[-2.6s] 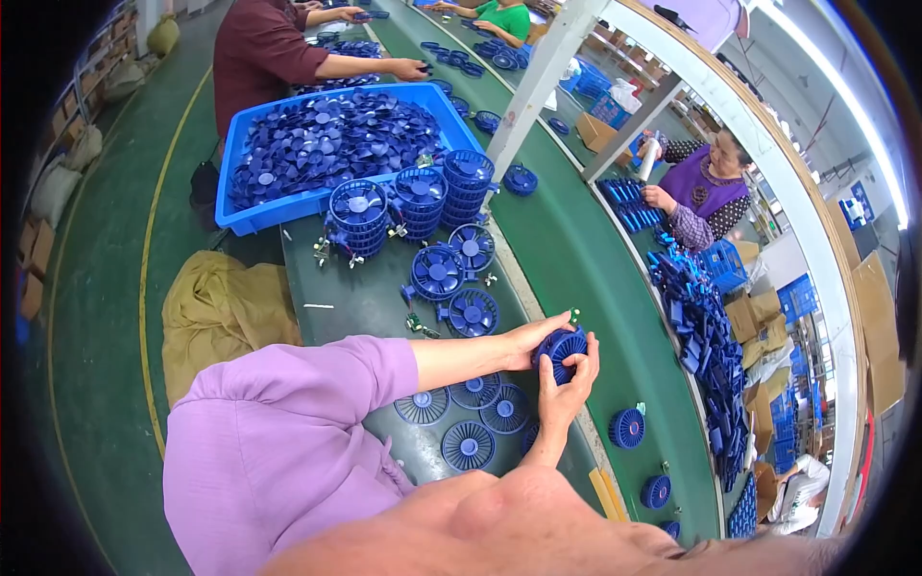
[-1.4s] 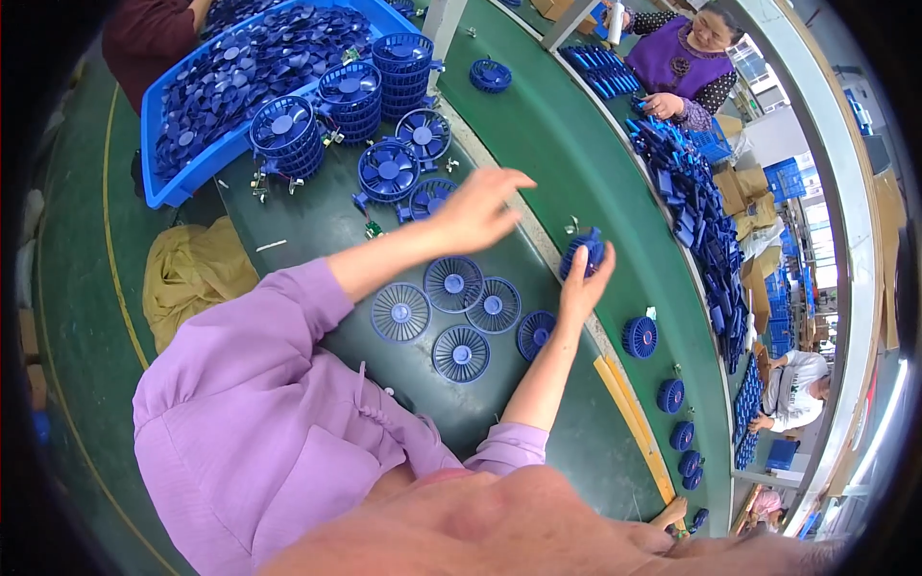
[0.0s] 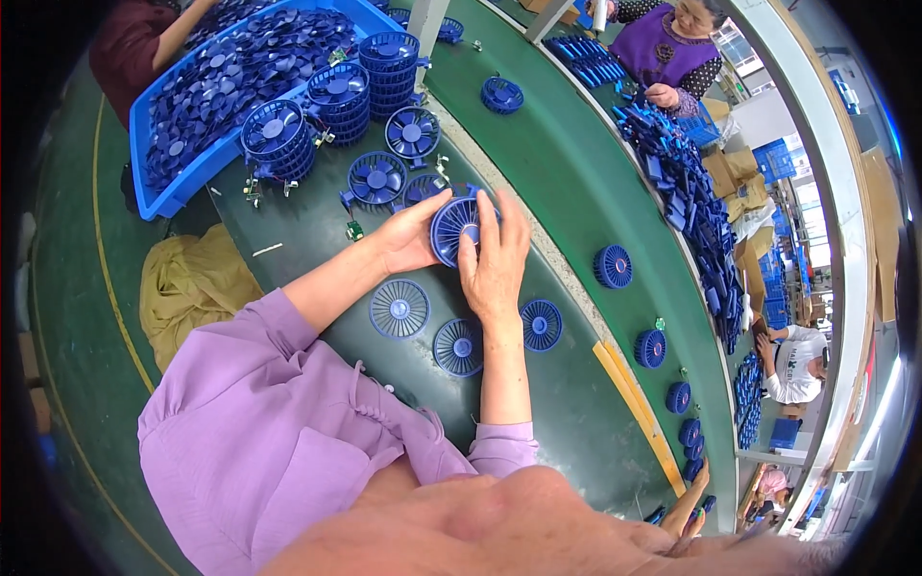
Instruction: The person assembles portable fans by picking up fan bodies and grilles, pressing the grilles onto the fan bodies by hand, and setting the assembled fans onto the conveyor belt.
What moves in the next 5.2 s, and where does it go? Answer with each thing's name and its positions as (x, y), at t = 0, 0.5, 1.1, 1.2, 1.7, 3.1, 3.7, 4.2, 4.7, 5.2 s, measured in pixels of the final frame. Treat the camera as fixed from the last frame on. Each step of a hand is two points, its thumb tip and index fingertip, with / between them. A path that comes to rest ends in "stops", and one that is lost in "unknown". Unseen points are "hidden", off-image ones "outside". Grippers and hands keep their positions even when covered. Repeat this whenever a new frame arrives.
blue fan body: (457, 230) (471, 223) (620, 216) stops
round blue fan grille: (464, 232) (481, 226) (625, 214) stops
blue fan body: (501, 95) (501, 95) (517, 115) (521, 119) (548, 164) (506, 237) (602, 275) (667, 343) stops
round blue fan grille: (539, 325) (539, 325) (539, 325) (539, 325) (571, 276) (508, 247) (605, 273) (669, 344) stops
blue fan body: (412, 132) (412, 132) (412, 132) (412, 132) (412, 132) (412, 132) (412, 132) (455, 123) (513, 215) (504, 230)
round blue fan grille: (491, 295) (491, 295) (491, 295) (491, 295) (491, 295) (491, 295) (491, 295) (493, 302) (528, 224) (510, 234)
left hand: (443, 187)/(474, 196) (448, 191)/(468, 191) (518, 113)/(502, 94) (518, 111)/(501, 98) (532, 168)/(535, 149) (532, 253)/(539, 212) (452, 145)/(479, 140) (442, 103)/(443, 93) (488, 185)/(490, 187) (479, 188)/(499, 193)
right hand: (467, 236)/(488, 195) (449, 242)/(488, 196) (545, 294)/(584, 262) (519, 339)/(557, 294) (569, 279)/(569, 271) (559, 244)/(517, 208) (601, 264)/(631, 264) (481, 298)/(504, 276) (484, 229)/(518, 227) (469, 233)/(519, 197)

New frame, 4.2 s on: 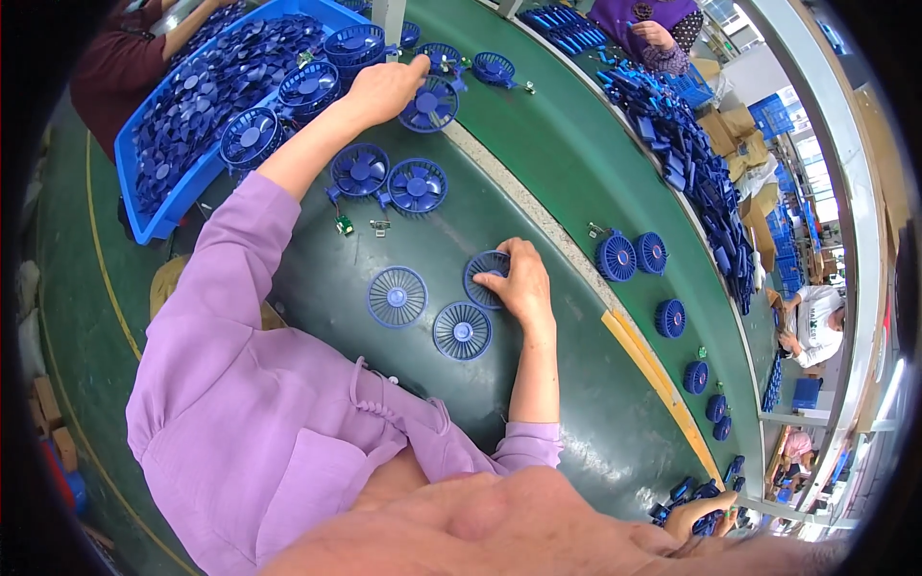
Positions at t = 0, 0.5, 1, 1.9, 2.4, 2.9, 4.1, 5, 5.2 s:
blue fan body: (428, 104) (493, 187) (484, 203) (650, 237) stops
round blue fan grille: (490, 279) (510, 195) (493, 207) (654, 236) stops
blue fan body: (493, 68) (493, 68) (493, 68) (539, 108) (554, 138) (538, 205) (633, 254) stops
round blue fan grille: (461, 330) (461, 330) (461, 330) (461, 330) (509, 296) (556, 208) (633, 253) stops
blue fan body: (439, 59) (439, 59) (439, 59) (439, 59) (439, 59) (439, 59) (522, 133) (529, 146) (506, 145)
round blue fan grille: (396, 297) (396, 297) (396, 297) (396, 297) (396, 297) (396, 297) (396, 297) (556, 207) (551, 199)
left hand: (415, 87)/(415, 77) (470, 161)/(474, 163) (462, 166)/(484, 169) (527, 97)/(553, 92) (549, 119)/(551, 110) (516, 165)/(539, 172) (519, 137)/(528, 120) (532, 124)/(533, 113) (508, 125)/(505, 121)
right hand: (479, 277)/(501, 252) (471, 206)/(505, 199) (456, 212)/(503, 169) (460, 348)/(477, 289) (492, 310)/(498, 280) (549, 205)/(583, 184) (536, 234)/(562, 211) (556, 210)/(557, 197) (558, 203)/(568, 186)

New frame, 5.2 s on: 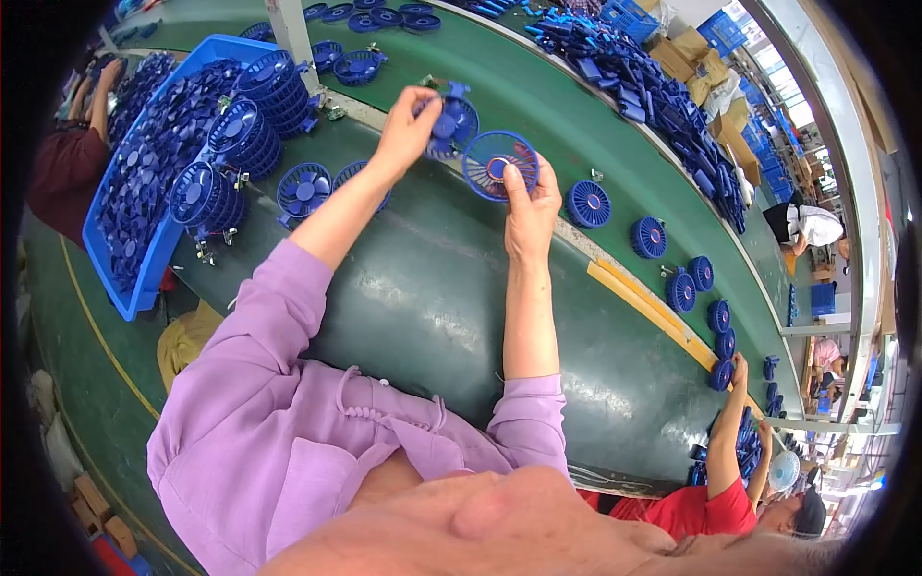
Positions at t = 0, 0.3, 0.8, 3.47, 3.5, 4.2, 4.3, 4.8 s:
blue fan body: (448, 124) (455, 187) (466, 180) (647, 232) stops
round blue fan grille: (500, 166) (465, 188) (473, 180) (649, 231) stops
blue fan body: (376, 60) (376, 60) (376, 60) (467, 119) (468, 120) (434, 106) (397, 103) (340, 141)
blue fan body: (357, 66) (357, 66) (357, 66) (468, 104) (468, 105) (432, 91) (395, 89) (333, 129)
left hand: (442, 104)/(439, 101) (440, 147)/(465, 153) (447, 165)/(451, 147) (450, 144)/(487, 93) (450, 143)/(488, 91) (420, 124)/(453, 61) (386, 124)/(418, 58) (336, 149)/(340, 95)
right hand: (508, 168)/(516, 148) (470, 183)/(476, 153) (454, 196)/(478, 151) (539, 194)/(553, 177) (538, 194)/(553, 176) (542, 192)/(557, 175) (541, 192)/(557, 174) (542, 184)/(557, 168)

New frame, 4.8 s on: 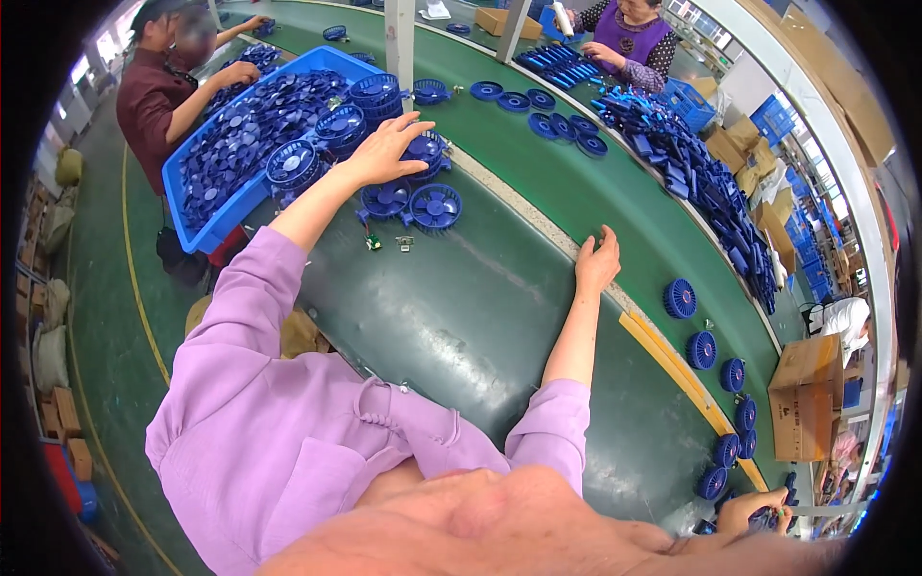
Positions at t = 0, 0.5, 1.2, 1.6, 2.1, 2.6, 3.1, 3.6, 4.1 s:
blue fan body: (429, 91) (429, 91) (429, 91) (429, 91) (429, 91) (429, 91) (429, 91) (429, 91) (516, 144)
round blue fan grille: hidden (552, 128) (552, 128) (559, 164) (468, 246) stops
round blue fan grille: hidden (572, 132) (589, 147) (568, 182) (501, 236) stops
round blue fan grille: hidden (600, 148) (606, 152) (596, 164) (546, 260) stops
round blue fan grille: hidden (590, 130) (600, 140) (565, 152) (542, 299) stops
round blue fan grille: (487, 89) (487, 89) (487, 89) (487, 89) (487, 89) (533, 115) (513, 292) stops
round blue fan grille: (513, 101) (513, 101) (513, 101) (513, 101) (513, 101) (553, 132) (551, 230) (542, 270) (542, 270)
round blue fan grille: (540, 98) (540, 98) (540, 98) (540, 98) (540, 98) (572, 124) (541, 188) (568, 205) (569, 227)
left hand: (417, 167)/(430, 123) (469, 250)/(481, 228) (506, 314)/(518, 303) (501, 311)/(514, 303) (499, 311)/(509, 303) (508, 317)/(518, 312) (507, 317)/(516, 313) (499, 336)/(493, 331) (522, 144)/(535, 127)
right hand: (587, 238)/(603, 225) (584, 232)/(602, 222) (586, 146)/(614, 141) (563, 183)/(570, 161) (534, 191)/(530, 188) (556, 130)/(566, 130) (566, 221)/(563, 222) (562, 231)/(581, 207) (548, 252)/(566, 235)

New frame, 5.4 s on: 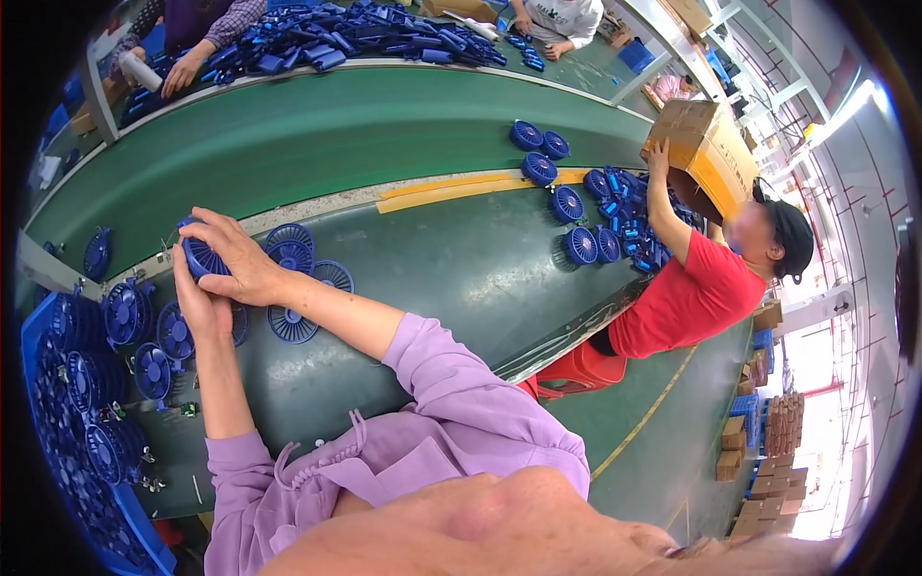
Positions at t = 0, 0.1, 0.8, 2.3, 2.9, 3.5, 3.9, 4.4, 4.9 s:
blue fan body: (197, 253) (196, 253) (192, 257) (339, 161) (384, 159) stops
blue fan body: (98, 253) (98, 253) (98, 253) (98, 253) (155, 214) (216, 214) (229, 231) (235, 213) (274, 195)
round blue fan grille: (235, 281) (235, 281) (235, 281) (235, 281) (237, 280) (253, 202) (229, 241) (236, 218) (277, 190)
round blue fan grille: (206, 255) (205, 254) (202, 258) (343, 156) (386, 156) stops
left hand: (174, 252)/(190, 230) (174, 254)/(187, 230) (177, 269)/(171, 242) (159, 263)/(146, 245) (146, 214)/(144, 197) (183, 209)/(189, 203) (182, 237)/(202, 223) (206, 238)/(188, 229) (174, 273)/(157, 248)
right hand: (200, 296)/(187, 231) (198, 294)/(186, 231) (201, 285)/(187, 225) (321, 159)/(343, 131) (250, 296)/(227, 255) (241, 220)/(245, 203) (216, 287)/(208, 233) (212, 229)/(199, 218) (306, 171)/(322, 140)

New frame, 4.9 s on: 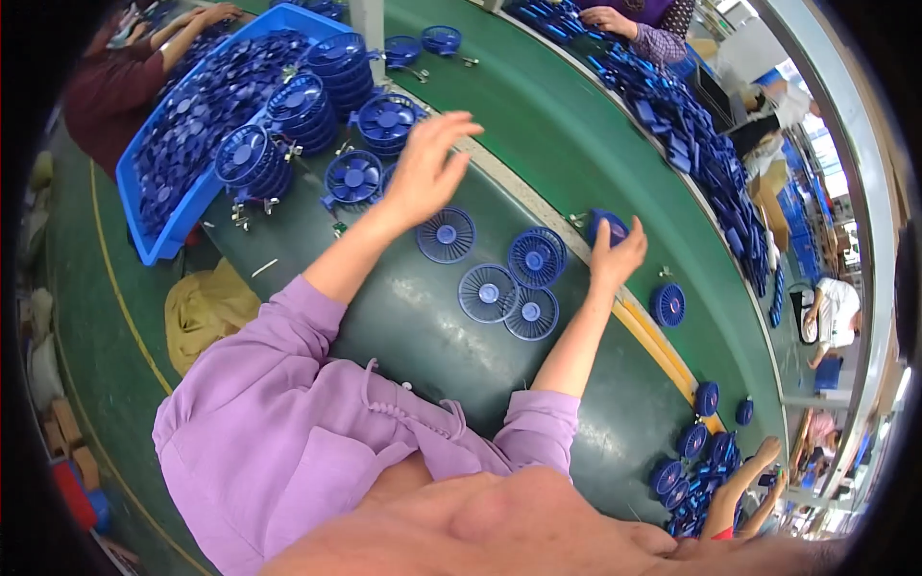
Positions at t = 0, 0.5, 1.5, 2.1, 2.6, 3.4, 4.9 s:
blue fan body: (388, 118) (393, 123) (520, 187) (510, 197) (522, 185) (678, 254) (678, 254)
blue fan body: (606, 230) (639, 282) stops
blue fan body: (441, 40) (441, 40) (441, 40) (441, 40) (441, 40) (510, 96) (519, 187)
round blue fan grille: (609, 229) (643, 282) stops
round blue fan grille: (543, 251) (543, 251) (543, 251) hidden hidden (528, 264) (545, 197)
round blue fan grille: (533, 261) (534, 252) (567, 202) (515, 193) (525, 182) (682, 253) (682, 253)
left hand: (460, 158)/(472, 128) (390, 104)/(398, 93) (503, 149)/(528, 158) (520, 163)/(534, 171) (539, 197)/(534, 168) (514, 97)/(528, 85) (539, 187)/(538, 163)
right hand: (599, 218)/(629, 213) (511, 246)/(530, 208) (557, 203)/(575, 202) (516, 197)/(533, 166) (556, 185)/(536, 169) (522, 254)/(541, 222) (553, 191)/(553, 181)

